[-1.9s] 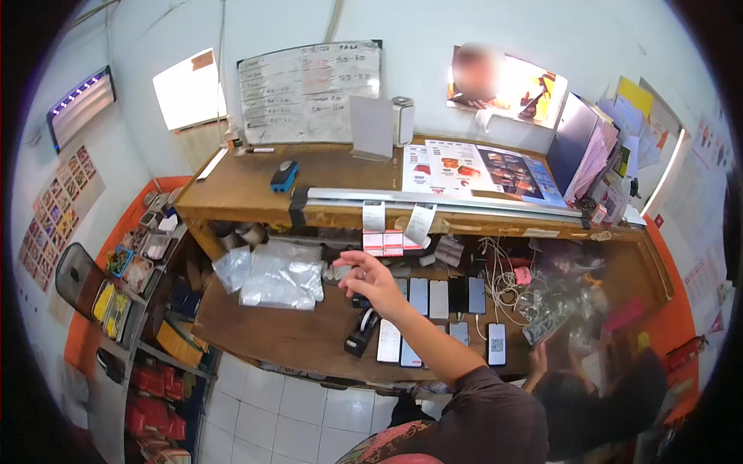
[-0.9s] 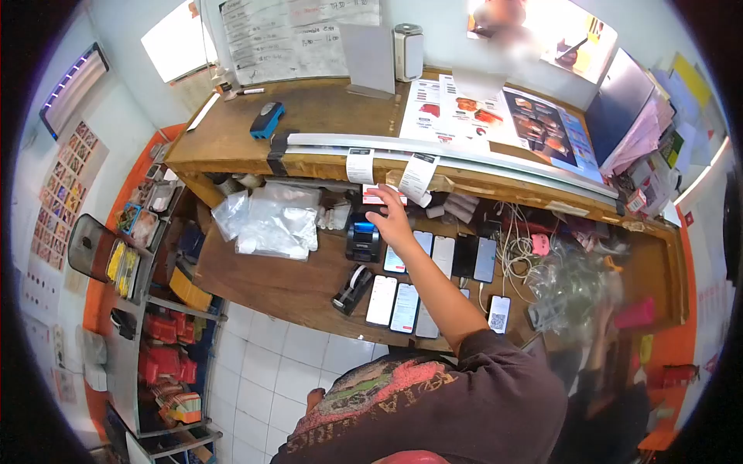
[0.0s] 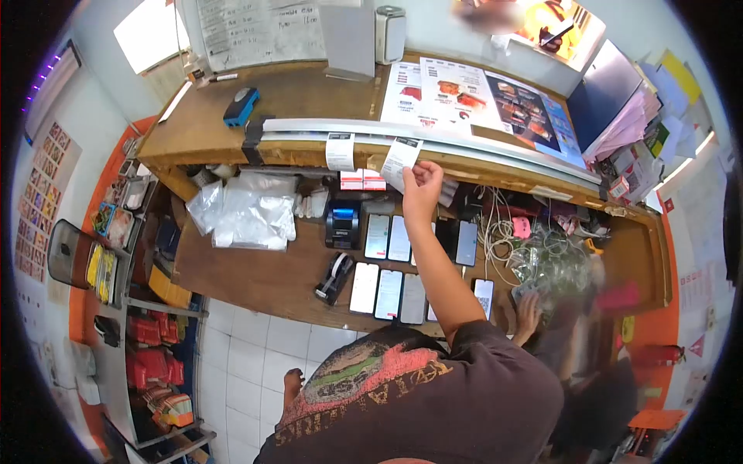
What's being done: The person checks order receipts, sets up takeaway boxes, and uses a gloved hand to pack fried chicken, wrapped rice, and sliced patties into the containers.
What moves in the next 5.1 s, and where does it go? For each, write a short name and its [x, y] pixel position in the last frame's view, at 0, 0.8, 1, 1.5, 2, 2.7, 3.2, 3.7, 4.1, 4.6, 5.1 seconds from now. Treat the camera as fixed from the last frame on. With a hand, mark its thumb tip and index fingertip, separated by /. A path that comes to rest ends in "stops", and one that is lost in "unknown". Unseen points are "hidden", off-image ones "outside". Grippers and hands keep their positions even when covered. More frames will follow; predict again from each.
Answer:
long printed receipt: [401, 162] [414, 170] [424, 176] [451, 182] [499, 80] [475, 53] [471, 44] hidden hidden hidden hidden
left hand: [301, 369]/[300, 369] [313, 376]/[308, 373] [313, 371]/[308, 368] [313, 365]/[307, 361] [312, 368]/[307, 363] [318, 388]/[312, 383] [324, 392]/[324, 391] [316, 392]/[317, 396] [299, 428]/[298, 425] outside outside
right hand: [406, 169]/[421, 164] [423, 182]/[435, 176] [428, 189]/[429, 184] [454, 200]/[457, 176] [496, 92]/[517, 68] [479, 50]/[495, 41] [480, 41]/[489, 31] [473, 30]/[482, 24] [195, 287]/[189, 277] [176, 457]/[171, 453] outside

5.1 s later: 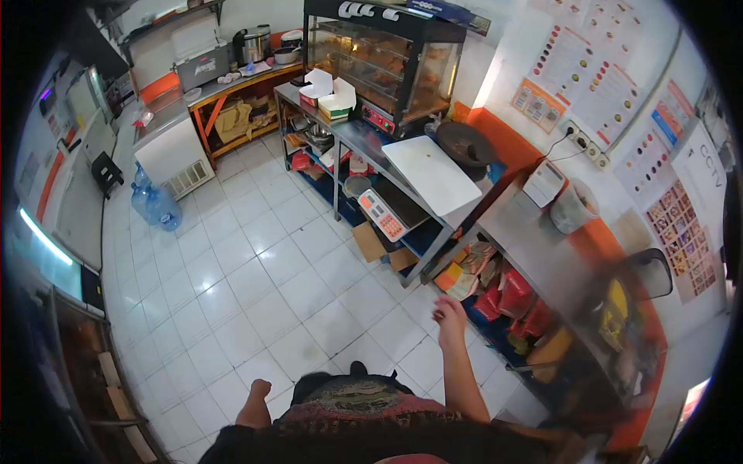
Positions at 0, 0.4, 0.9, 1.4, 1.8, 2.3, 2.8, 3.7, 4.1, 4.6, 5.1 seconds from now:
white rice portion: hidden hidden hidden hidden hidden hidden hidden [199, 55] [201, 69] [204, 64] [203, 71]
left hand: [269, 389]/[267, 388] [258, 330]/[257, 331] [234, 199]/[234, 201] [243, 162]/[244, 165] [271, 65]/[275, 61] [240, 62]/[239, 60] [226, 58]/[226, 57] [190, 57]/[190, 57] [203, 71]/[204, 69] [202, 64]/[206, 68] [199, 72]/[203, 75]
right hand: [441, 303]/[441, 297] [383, 178]/[387, 172] [424, 137]/[426, 133] [415, 113]/[418, 111] [283, 66]/[283, 62] [245, 62]/[245, 61] [237, 49]/[231, 53] [234, 75]/[238, 73] [234, 59]/[237, 62] stops

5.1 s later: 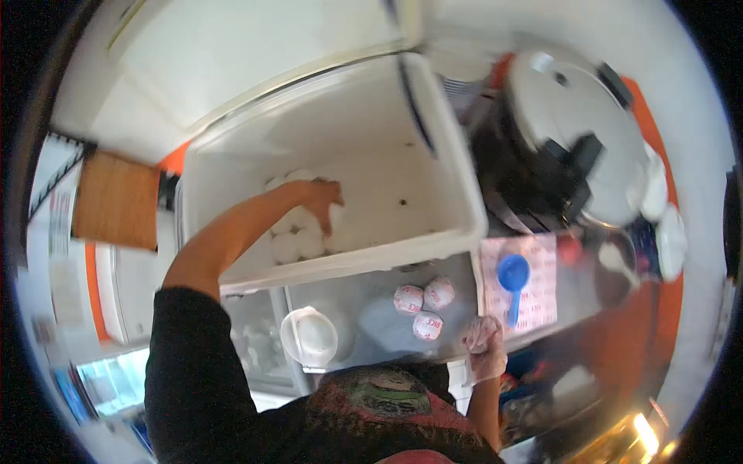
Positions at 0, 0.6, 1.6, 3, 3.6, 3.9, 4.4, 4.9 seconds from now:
rice ball in pink printed wrapper: [478, 334] [491, 458] outside stops
white rice portion: [334, 216] hidden outside outside stops
left hand: [316, 238]/[335, 207] [377, 278]/[381, 256] outside outside outside outside outside outside
right hand: [493, 330]/[492, 314] outside/[507, 462] outside outside outside outside outside outside

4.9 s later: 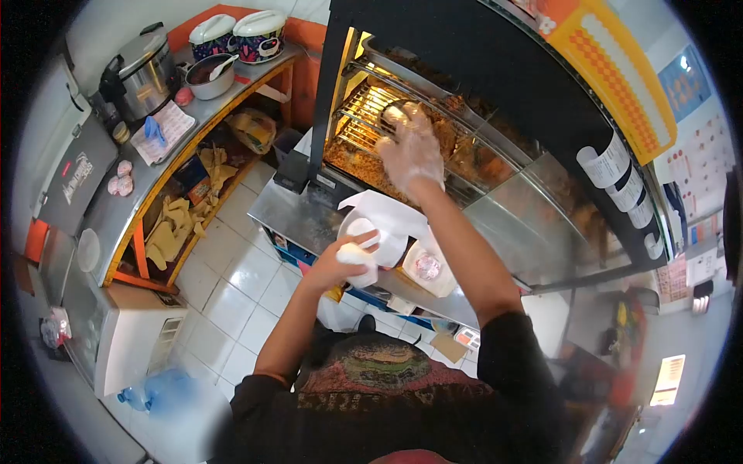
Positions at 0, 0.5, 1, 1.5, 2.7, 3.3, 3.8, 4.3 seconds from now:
white rice portion: [356, 262] [266, 291] [266, 282] [328, 293] [364, 308] [315, 306] [320, 302] [331, 309]
fried chicken piece: hidden hidden [381, 122] [437, 277] [414, 260] stops
fried chicken piece: hidden hidden hidden hidden hidden hidden [399, 115] [471, 251]
left hand: [367, 272]/[372, 239] [274, 292]/[268, 283] [272, 283]/[267, 273] [334, 298]/[340, 279] [373, 311]/[373, 291] [324, 309]/[321, 293] [327, 304]/[326, 288] [338, 310]/[339, 295]
right hand: [392, 142]/[404, 119] [419, 117]/[438, 125] [378, 141]/[379, 122] [439, 266]/[437, 266] [406, 151]/[410, 140] [440, 143]/[463, 142] [403, 136]/[402, 113] [455, 256]/[471, 230]

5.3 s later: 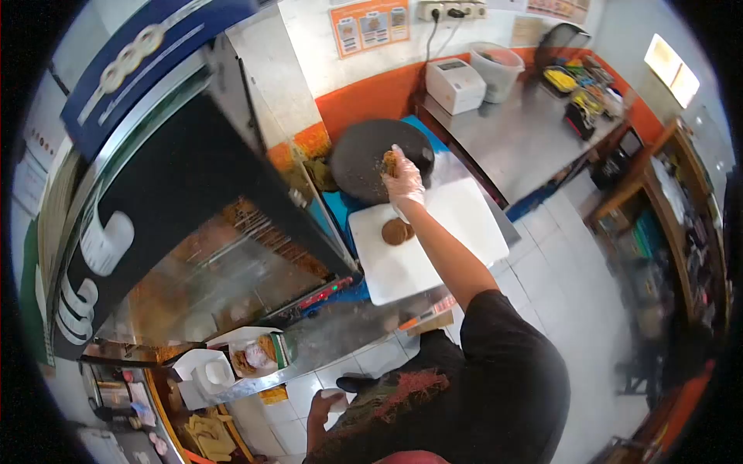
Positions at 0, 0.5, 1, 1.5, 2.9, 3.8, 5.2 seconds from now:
white rice portion: [333, 400] [377, 410] [384, 409] [395, 415] [401, 415] [407, 414] [385, 438]
fried chicken piece: [389, 165] [378, 159] [378, 159] [378, 159] [378, 159] [378, 173] [406, 264]
left hand: [342, 396]/[332, 392] [384, 401]/[380, 401] [390, 398]/[379, 401] [400, 404]/[390, 409] [409, 405]/[394, 413] [412, 402]/[400, 410] [387, 429]/[377, 438]
right hand: [389, 177]/[397, 152] [408, 162]/[405, 139] [374, 158]/[378, 145] [374, 160]/[376, 146] [361, 161]/[361, 149] [359, 169]/[354, 149] [397, 231]/[382, 239]

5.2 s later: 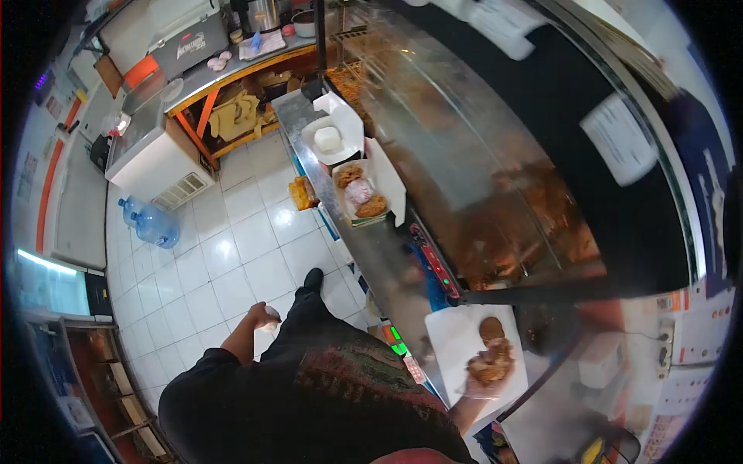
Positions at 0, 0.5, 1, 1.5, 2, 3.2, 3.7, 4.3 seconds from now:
white rice portion: [268, 318] [225, 237] [231, 221] [238, 205] hidden [231, 228] [296, 134] [289, 133]
sliding glass warmer door: [424, 133] [424, 133] [419, 109] [438, 129] stops
fried chicken piece: [490, 365] [326, 122] [329, 136] stops
white printed order label: [502, 31] [502, 31] [502, 31] [502, 31] [502, 31] [318, 133] [325, 151] [322, 158]
left hand: [280, 322]/[266, 308] [233, 238]/[225, 232] [233, 245]/[230, 236] [247, 206]/[245, 201] [238, 237]/[235, 230] [237, 227]/[233, 220] [301, 132]/[308, 120] [293, 132]/[305, 125]
right hand: [516, 353]/[510, 341] [318, 115]/[322, 115] [350, 67]/[367, 59] [471, 71]/[518, 76] [415, 26]/[458, 22] [318, 141]/[324, 137] [320, 157]/[325, 163] [320, 162]/[318, 170]

